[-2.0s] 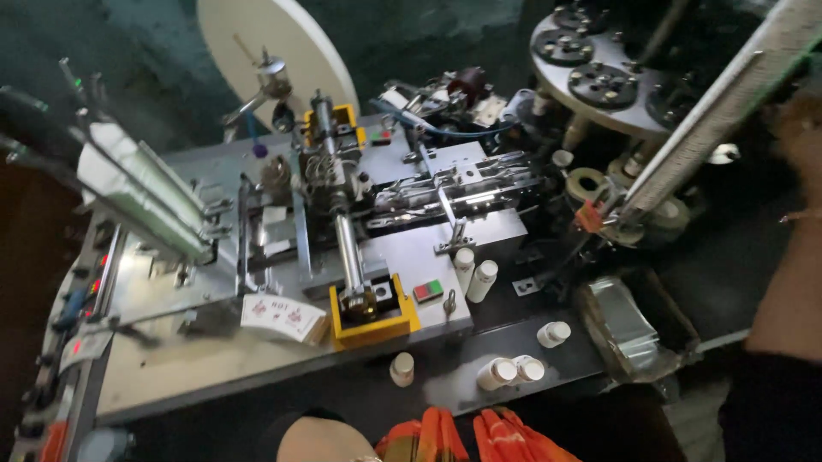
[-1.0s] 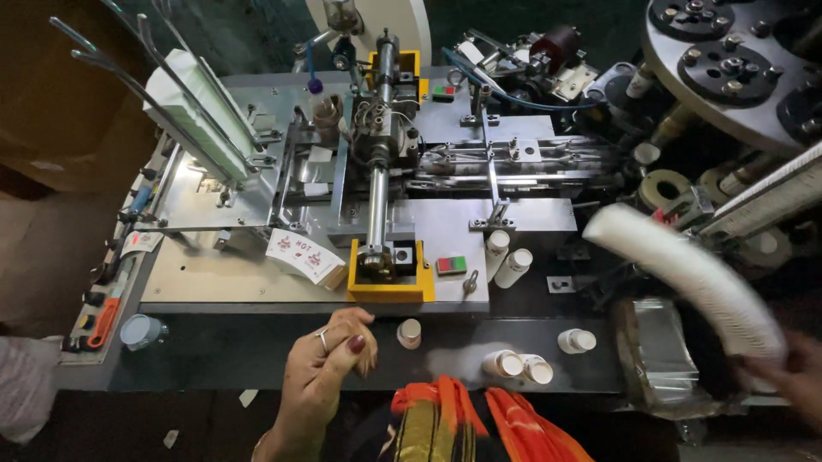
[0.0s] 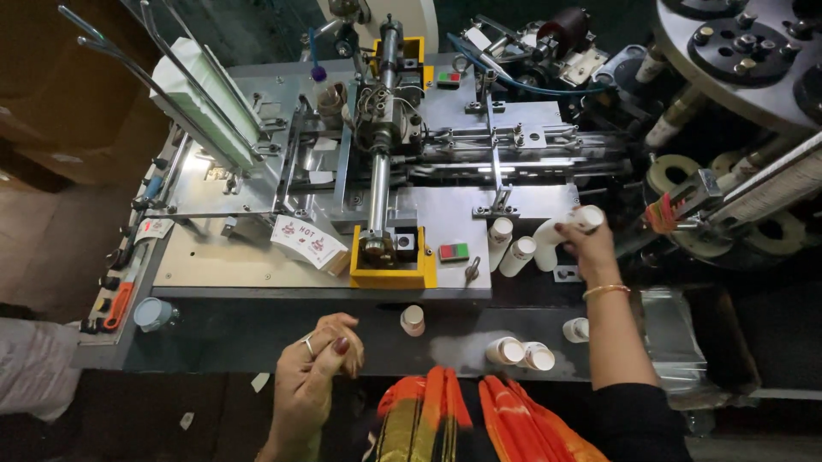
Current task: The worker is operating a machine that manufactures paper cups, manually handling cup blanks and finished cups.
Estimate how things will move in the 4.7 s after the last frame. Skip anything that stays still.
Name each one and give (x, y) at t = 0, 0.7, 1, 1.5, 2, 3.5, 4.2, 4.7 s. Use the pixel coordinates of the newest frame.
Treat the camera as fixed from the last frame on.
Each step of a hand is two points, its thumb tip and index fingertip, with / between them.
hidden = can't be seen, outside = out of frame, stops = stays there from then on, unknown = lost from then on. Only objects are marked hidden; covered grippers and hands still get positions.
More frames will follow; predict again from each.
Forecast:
long stack of white paper cups: (563, 231) (554, 238) (608, 263) (587, 315) (555, 271) (558, 258) stops
long stack of white paper cups: (771, 186) (771, 186) (771, 186) (771, 186) (771, 186) hidden (546, 278) (545, 292)
short stack of white paper cups: (577, 330) (577, 330) (577, 330) (570, 316) (544, 282) hidden hidden hidden
left hand: (339, 339)/(348, 371) (344, 340)/(351, 369) (342, 331)/(346, 364) (378, 325)/(380, 354) (355, 337)/(359, 366) (388, 338)/(393, 353) (416, 336)/(413, 359) (403, 338)/(406, 356)
right hand: (556, 227)/(573, 210) (548, 244)/(574, 223) (583, 285)/(600, 265) (566, 327)/(584, 312) (543, 285)/(558, 271) unknown

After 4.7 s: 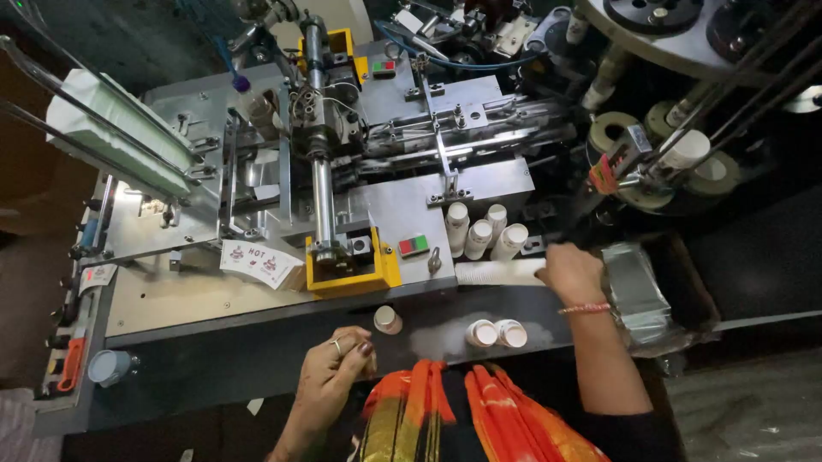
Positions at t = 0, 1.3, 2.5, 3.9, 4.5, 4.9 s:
long stack of white paper cups: (503, 272) (467, 238) (495, 244) stops
stack of printed cup blanks: hidden hidden hidden (173, 335) (148, 353) (188, 347)
left hand: (364, 346)/(371, 363) (358, 350)/(363, 368) (345, 346)/(351, 349) (227, 338)/(245, 332) (218, 368)/(241, 343) (240, 359)/(245, 348)
right hand: (538, 273)/(551, 259) (464, 248)/(471, 219) (542, 286)/(552, 278) (237, 347)/(232, 336) (200, 362)/(189, 343) (212, 332)/(234, 331)

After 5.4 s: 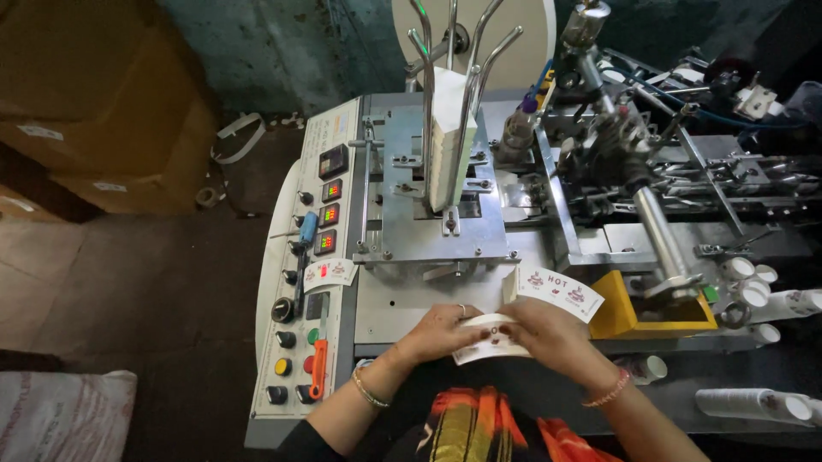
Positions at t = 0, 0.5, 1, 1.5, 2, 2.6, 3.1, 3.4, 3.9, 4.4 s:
stack of printed cup blanks: (492, 339) (463, 330) (454, 321) (454, 321) (454, 321) (465, 334) (453, 321) stops
small bundle of printed cup blanks: hidden (550, 280) (505, 360) (488, 362) (475, 336) (468, 326) hidden hidden hidden hidden
small bundle of printed cup blanks: hidden hidden hidden hidden hidden (557, 300) (524, 319) (499, 368) (486, 357) (497, 356)
left hand: (485, 332)/(485, 328) (460, 303)/(455, 310) (491, 377)/(500, 365) (494, 379)/(492, 352) (482, 350)/(480, 335) (457, 352)/(449, 319) (493, 345)/(491, 346) (488, 384)/(485, 379) (487, 376)/(490, 344) (487, 387)/(485, 332)
right hand: (508, 331)/(503, 318) (553, 306)/(558, 293) (521, 370)/(511, 350) (501, 374)/(488, 346) (477, 326)/(493, 330) (514, 317)/(516, 309) (530, 338)/(533, 323) (518, 377)/(502, 353) (510, 365)/(485, 338) (519, 356)/(508, 330)

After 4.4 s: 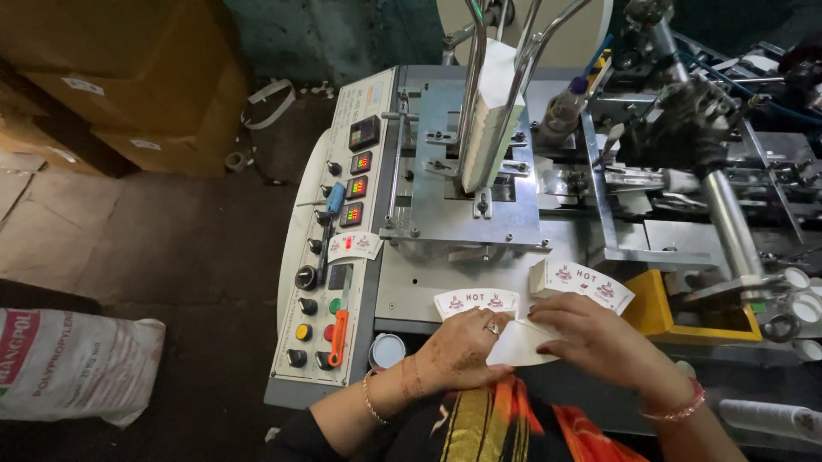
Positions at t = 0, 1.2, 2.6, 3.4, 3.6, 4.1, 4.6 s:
small bundle of printed cup blanks: (520, 344) (532, 321) (488, 301) hidden hidden hidden hidden
small bundle of printed cup blanks: hidden hidden (589, 288) (519, 339) (527, 351) (505, 345) (497, 335)
single white cup blank: (524, 353) (535, 367) stops
left hand: (508, 373)/(510, 318) (514, 352)/(508, 317) (479, 314)/(471, 289) (515, 353)/(519, 344) (511, 368)/(518, 357) (516, 367)/(511, 341) (507, 360)/(510, 340)
right hand: (544, 345)/(533, 318) (588, 344)/(583, 334) (529, 304)/(523, 293) (536, 357)/(538, 335) (541, 362)/(534, 336) (520, 354)/(513, 333) (495, 321)/(507, 320)

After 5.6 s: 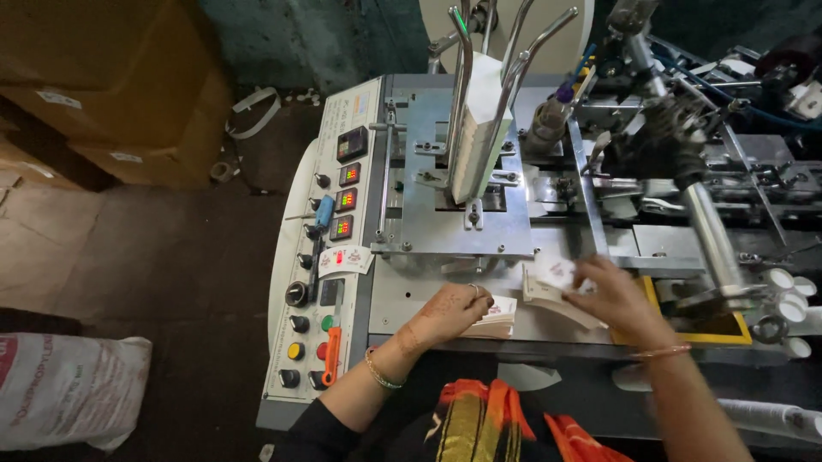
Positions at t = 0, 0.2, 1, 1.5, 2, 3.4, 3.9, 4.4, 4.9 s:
stack of printed cup blanks: (485, 316) (477, 310) (477, 310) (477, 310) (476, 313) (470, 298) (470, 298) (477, 316) (484, 314)
small bundle of printed cup blanks: (560, 275) (551, 290) (502, 367) (488, 315) (478, 308) hidden hidden hidden hidden
small bundle of printed cup blanks: hidden hidden hidden hidden (574, 288) (493, 364) (486, 323) (478, 308) hidden
left hand: (490, 301)/(490, 304) (501, 311)/(503, 321) (504, 386)/(498, 365) (486, 333)/(485, 332) (461, 328)/(470, 320) (499, 388)/(486, 361) (482, 341)/(493, 323) (469, 331)/(457, 307) (461, 318)/(472, 285)
right hand: (563, 303)/(574, 298) (563, 314)/(569, 304) (526, 379)/(503, 347) (520, 327)/(496, 313) (518, 307)/(513, 295) (514, 373)/(494, 348) (517, 337)/(498, 326) (487, 340)/(491, 303) (502, 332)/(490, 289)

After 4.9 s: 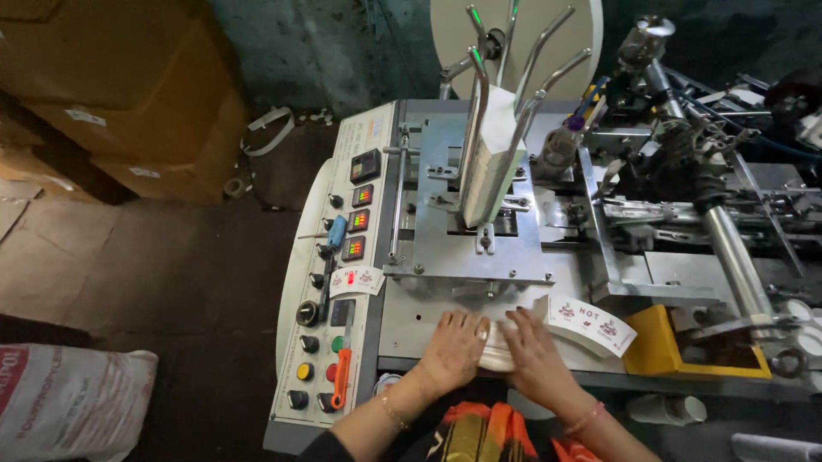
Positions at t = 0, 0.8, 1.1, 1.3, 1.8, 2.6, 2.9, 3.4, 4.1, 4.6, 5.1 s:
stack of printed cup blanks: (496, 346) (500, 350) (499, 299) (458, 211) (462, 279) (501, 100) (509, 104) stops
small bundle of printed cup blanks: hidden hidden hidden hidden hidden hidden (586, 328) (587, 314) (523, 396) (516, 385) (530, 367)
left hand: (472, 350)/(484, 317) (467, 350)/(480, 326) (475, 307)/(479, 281) (528, 293)/(518, 222) (452, 243)/(442, 208) (424, 283)/(433, 285) (475, 199)/(470, 199) (517, 258)/(514, 263) (522, 417)/(528, 401) (529, 416)/(526, 400) (525, 363)/(524, 370)
right hand: (513, 366)/(501, 322) (510, 379)/(509, 315) (511, 328)/(510, 300) (490, 300)/(479, 278) (483, 299)/(480, 291) (498, 156)/(504, 143) (557, 291)/(550, 275) (588, 338)/(594, 320) (543, 410)/(533, 396) (518, 375)/(532, 376) (541, 368)/(531, 346)

